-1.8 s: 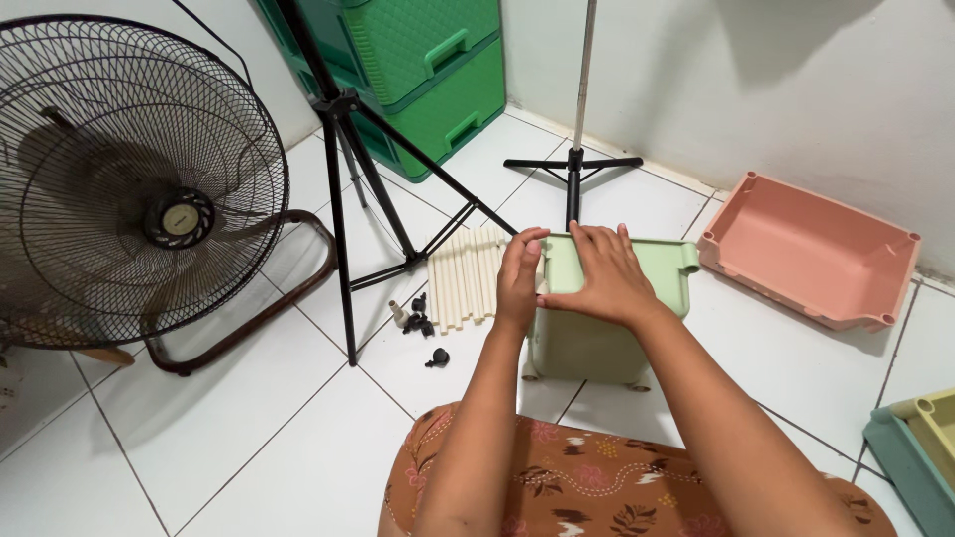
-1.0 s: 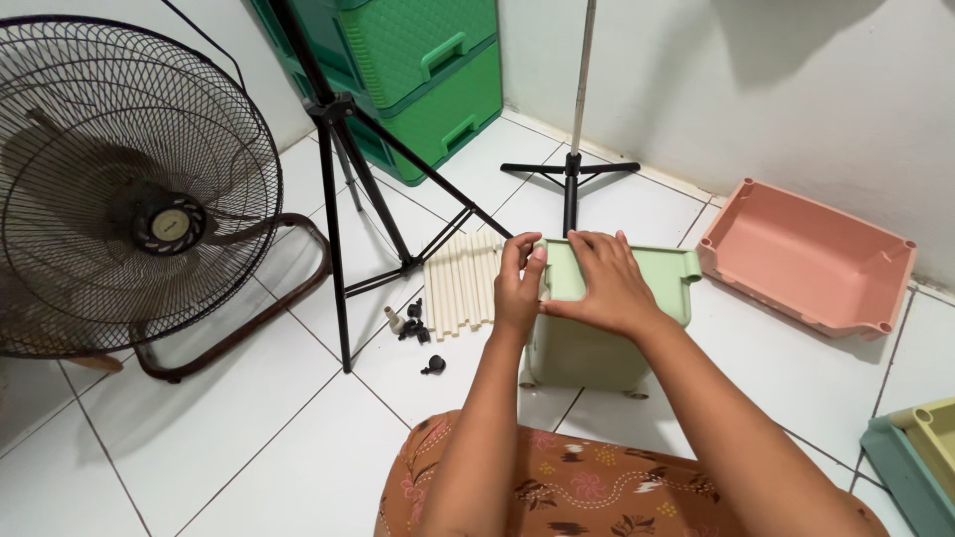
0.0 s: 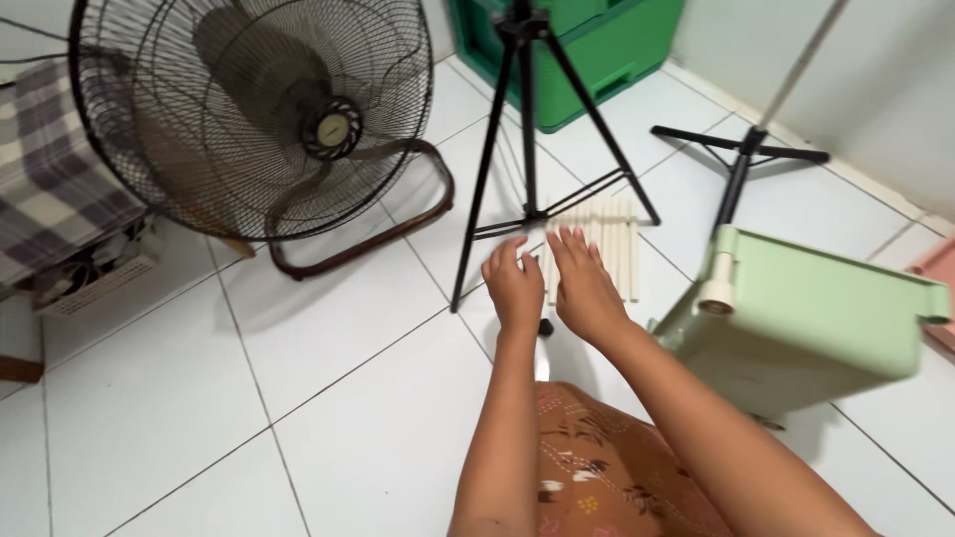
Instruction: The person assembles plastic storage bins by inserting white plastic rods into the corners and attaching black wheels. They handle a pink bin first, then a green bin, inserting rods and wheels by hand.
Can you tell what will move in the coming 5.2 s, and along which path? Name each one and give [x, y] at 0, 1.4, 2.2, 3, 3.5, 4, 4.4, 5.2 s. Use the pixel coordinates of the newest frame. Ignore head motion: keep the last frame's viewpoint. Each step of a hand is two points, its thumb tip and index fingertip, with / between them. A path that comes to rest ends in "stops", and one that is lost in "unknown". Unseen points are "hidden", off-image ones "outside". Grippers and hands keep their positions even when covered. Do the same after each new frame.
light green plastic bin: [798, 328] [798, 328] [750, 313] [755, 312] [753, 312] [756, 313] [752, 314] [747, 312]
short white plastic leg: hidden [632, 224] [943, 316] [931, 327] [923, 330] [925, 330] [923, 327] hidden
left hand: [530, 256]/[527, 238] [631, 220]/[636, 208] [920, 282]/[927, 264] [906, 279]/[909, 259] [917, 280]/[908, 263] [934, 288]/[911, 267] [925, 288]/[908, 271] [892, 274]/[888, 271]
right hand: [572, 279]/[553, 234] [633, 272]/[647, 233] [916, 325]/[944, 298] [907, 328]/[928, 298] [900, 328]/[923, 301] [902, 319]/[915, 309] [904, 312]/[922, 311] [900, 301]/[909, 273]

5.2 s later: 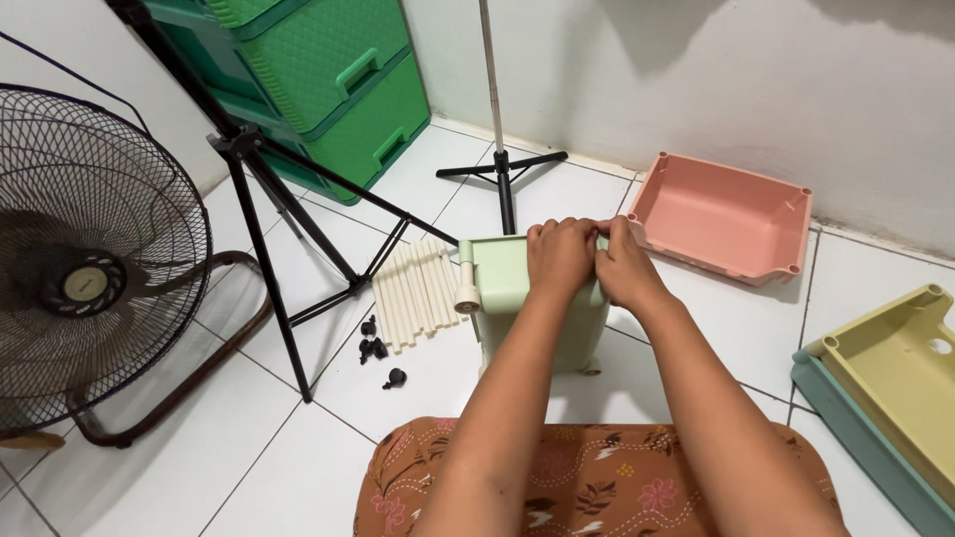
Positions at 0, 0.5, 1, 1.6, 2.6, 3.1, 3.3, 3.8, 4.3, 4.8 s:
left hand: [590, 234]/[590, 233] [586, 241]/[586, 231] [607, 314]/[588, 228] [613, 307]/[589, 225] [609, 301]/[590, 226] [611, 306]/[592, 227] [610, 305]/[592, 227] [609, 305]/[594, 229] [609, 305]/[591, 228] [572, 248]/[569, 216]
right hand: [604, 251]/[604, 229] [604, 244]/[603, 230] [606, 240]/[605, 230] [602, 256]/[598, 226] [623, 248]/[601, 231] [624, 253]/[604, 232] [625, 251]/[604, 232] [626, 251]/[603, 234] [616, 253]/[600, 231] [585, 242]/[583, 214]

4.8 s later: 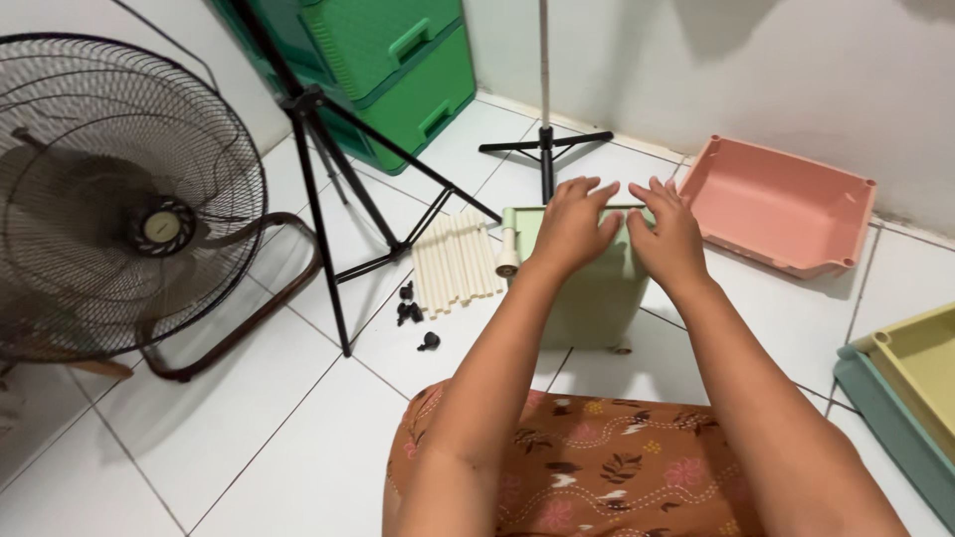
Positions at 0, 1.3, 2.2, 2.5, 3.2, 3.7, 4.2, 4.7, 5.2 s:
light green plastic bin: [579, 280] [579, 280] [579, 280] [590, 276] [599, 266] stops
black caster wheel: [430, 342] hidden [434, 250] [478, 259] [506, 258] [511, 249] stops
left hand: [617, 218]/[615, 185] [450, 336]/[450, 326] [468, 244]/[458, 234] [509, 245]/[505, 238] [527, 261]/[519, 244] [531, 251]/[520, 236] [544, 252]/[521, 236] stops
right hand: [630, 212]/[630, 184] [451, 303]/[436, 273] [480, 253]/[465, 224] [521, 270]/[516, 226] [534, 238]/[531, 199] unknown

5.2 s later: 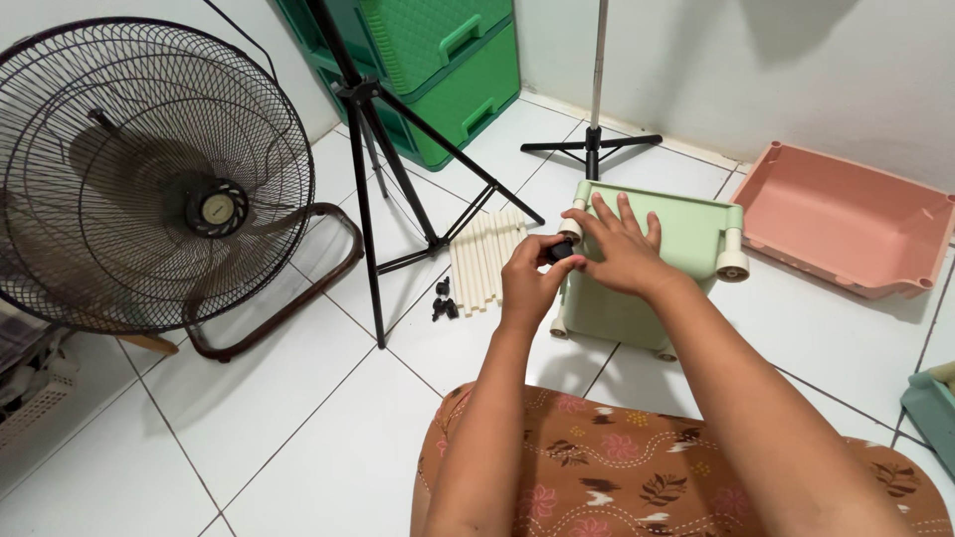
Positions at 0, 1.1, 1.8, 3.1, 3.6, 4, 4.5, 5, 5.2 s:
left hand: [580, 259]/[559, 240] [573, 256]/[553, 248] [559, 255]/[566, 259] [556, 249]/[547, 230] [559, 249]/[558, 227] [560, 248]/[559, 228] [559, 247]/[558, 233] [550, 228]/[563, 226] [551, 220]/[568, 221]
right hand: [575, 268]/[566, 218] [579, 252]/[567, 213] [576, 248]/[567, 213] [570, 253]/[565, 216] [572, 251]/[565, 220] [574, 250]/[566, 221] [575, 249]/[565, 221] [562, 268]/[568, 217] [554, 296]/[570, 214]

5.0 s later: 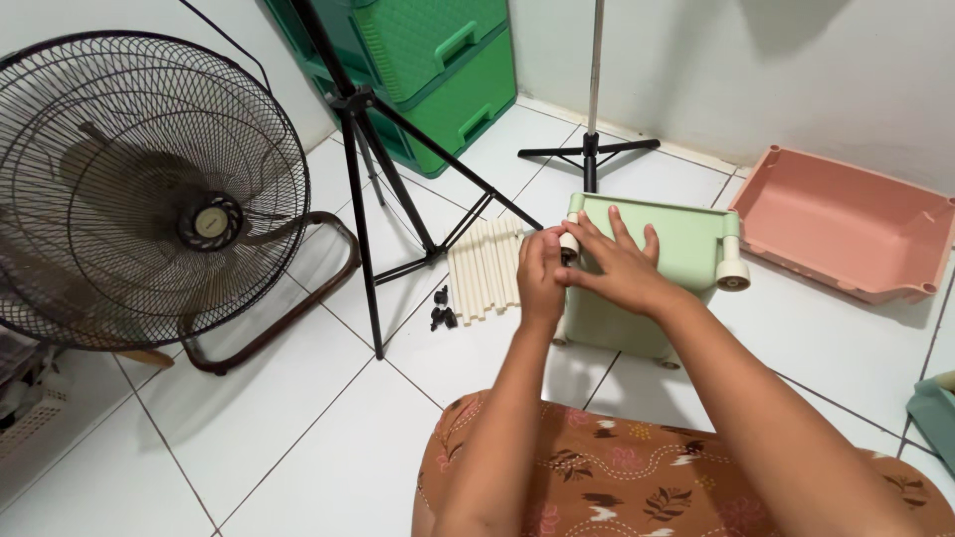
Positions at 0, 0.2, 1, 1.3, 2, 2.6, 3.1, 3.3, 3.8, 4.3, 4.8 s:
black caster wheel: [436, 316] [436, 316] [436, 316] [436, 316] [437, 313] [437, 310] [500, 241] [572, 247] [748, 285] [734, 295] [737, 289]
left hand: [548, 236]/[562, 233] [550, 228]/[567, 228] [553, 219]/[560, 243] [545, 228]/[556, 237] [452, 308]/[449, 297] [444, 316]/[442, 305] [503, 252]/[495, 238] [575, 258]/[560, 237] [730, 300]/[732, 276] [703, 267]/[732, 248] [712, 302]/[734, 250]
right hand: [561, 276]/[566, 224] [553, 304]/[569, 221] [553, 276]/[567, 224] [541, 284]/[570, 223] [457, 313]/[456, 282] [465, 317]/[465, 296] [518, 256]/[516, 227] [595, 266]/[598, 241] [746, 293]/[750, 274] [735, 295]/[736, 278] [744, 286]/[740, 279]

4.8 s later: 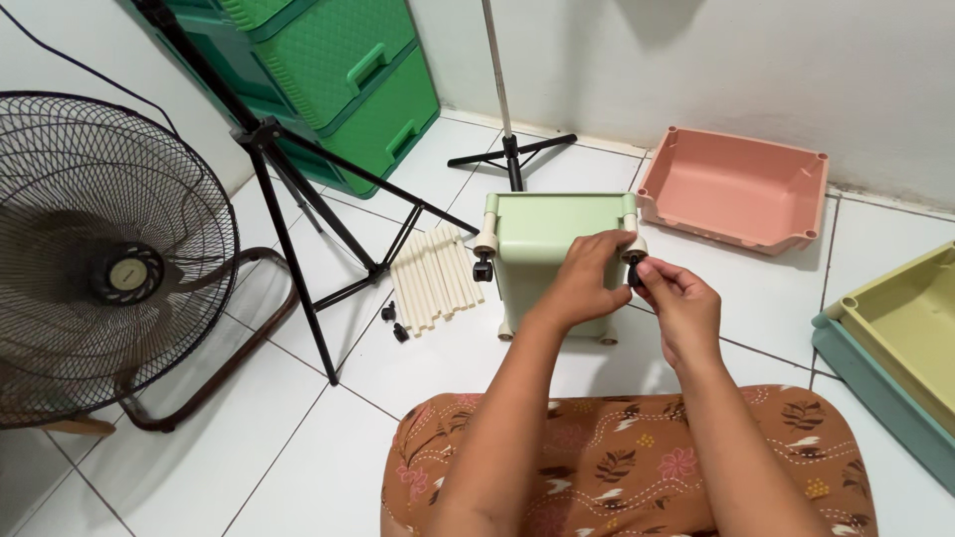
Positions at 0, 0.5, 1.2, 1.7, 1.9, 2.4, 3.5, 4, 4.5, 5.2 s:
left hand: [620, 289]/[629, 237] [622, 274]/[633, 237] [626, 267]/[633, 234] [625, 264]/[633, 234] [622, 264]/[633, 233] [646, 299]/[631, 228] [646, 287]/[629, 229] [647, 286]/[628, 230] stops
right hand: [645, 269]/[643, 263] [663, 268]/[648, 265] [659, 268]/[650, 259] [659, 268]/[645, 262] [658, 268]/[647, 262] [658, 267]/[652, 259] [633, 253]/[639, 239] stops

